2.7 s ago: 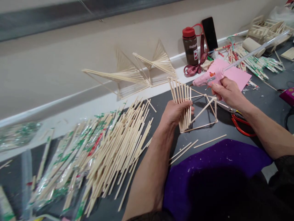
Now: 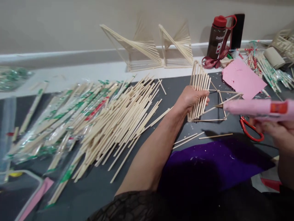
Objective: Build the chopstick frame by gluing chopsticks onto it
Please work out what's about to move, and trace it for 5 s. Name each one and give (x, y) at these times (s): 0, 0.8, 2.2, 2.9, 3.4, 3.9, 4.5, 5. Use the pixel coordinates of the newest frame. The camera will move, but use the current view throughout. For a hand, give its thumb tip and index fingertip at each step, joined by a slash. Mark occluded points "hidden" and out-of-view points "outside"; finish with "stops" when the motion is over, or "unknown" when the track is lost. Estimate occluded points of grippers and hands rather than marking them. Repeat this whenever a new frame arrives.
pink hot glue gun: (269, 109) (236, 125) (232, 125) (228, 127) (228, 127) (227, 127) (229, 127) (231, 126)
right hand: (259, 122)/(253, 119) (233, 135)/(225, 123) (229, 133)/(224, 121) (229, 135)/(224, 121) (229, 135)/(225, 122) (228, 135)/(224, 122) (229, 134)/(223, 121) (231, 135)/(227, 121)

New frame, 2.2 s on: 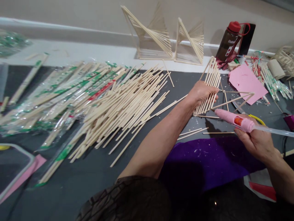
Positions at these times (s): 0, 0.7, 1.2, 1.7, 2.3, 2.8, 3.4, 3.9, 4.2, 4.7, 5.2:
pink hot glue gun: (239, 121) (235, 123) (235, 123) (234, 123) (236, 123) (238, 123) (238, 123) (238, 123) (236, 122) (275, 82) (256, 92)
right hand: (235, 130)/(231, 118) (235, 131)/(230, 118) (235, 130)/(231, 119) (234, 131)/(230, 119) (234, 130)/(229, 118) (235, 131)/(233, 119) (235, 131)/(232, 117) (235, 130)/(231, 118) (235, 131)/(230, 118) (273, 86)/(269, 92) (256, 92)/(253, 95)

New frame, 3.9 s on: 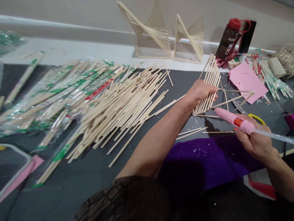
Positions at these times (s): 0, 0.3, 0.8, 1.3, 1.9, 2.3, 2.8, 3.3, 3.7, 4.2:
pink hot glue gun: (238, 122) (236, 121) (274, 81) (255, 92) stops
right hand: (235, 129)/(231, 118) (234, 130)/(230, 118) (274, 85)/(269, 91) (256, 91)/(253, 94) (230, 79)/(224, 81) (218, 76)/(214, 77) (215, 76)/(213, 78) stops

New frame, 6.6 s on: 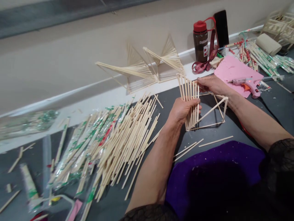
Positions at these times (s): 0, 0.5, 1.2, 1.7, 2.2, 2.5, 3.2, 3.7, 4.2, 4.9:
left hand: (200, 101)/(198, 102) (201, 101)/(198, 102) (200, 101)/(198, 102) (201, 100)/(198, 101) (201, 99)/(199, 102) (198, 101)/(197, 105) (198, 120)/(199, 115) (199, 120)/(199, 117) stops
right hand: (194, 79)/(195, 88) (195, 84)/(196, 89) (194, 85)/(198, 90) (195, 85)/(197, 89) (194, 85)/(198, 90) (195, 85)/(197, 89) (194, 85)/(196, 89) (194, 84)/(197, 88) (194, 85)/(196, 90) (202, 82)/(202, 84)

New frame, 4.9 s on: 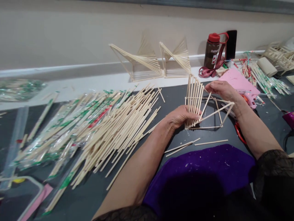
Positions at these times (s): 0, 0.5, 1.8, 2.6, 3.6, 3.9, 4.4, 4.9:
right hand: (208, 86)/(207, 88) (209, 92)/(211, 92) (205, 88)/(205, 89) (203, 89)/(201, 89) stops

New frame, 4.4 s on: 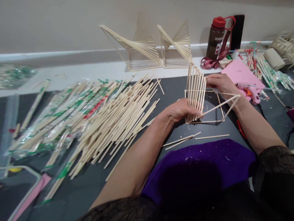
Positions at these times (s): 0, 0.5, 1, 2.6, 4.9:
left hand: (202, 115)/(202, 111) (202, 115)/(202, 111) (203, 113)/(201, 112) (206, 105)/(202, 107) (205, 106)/(202, 106)

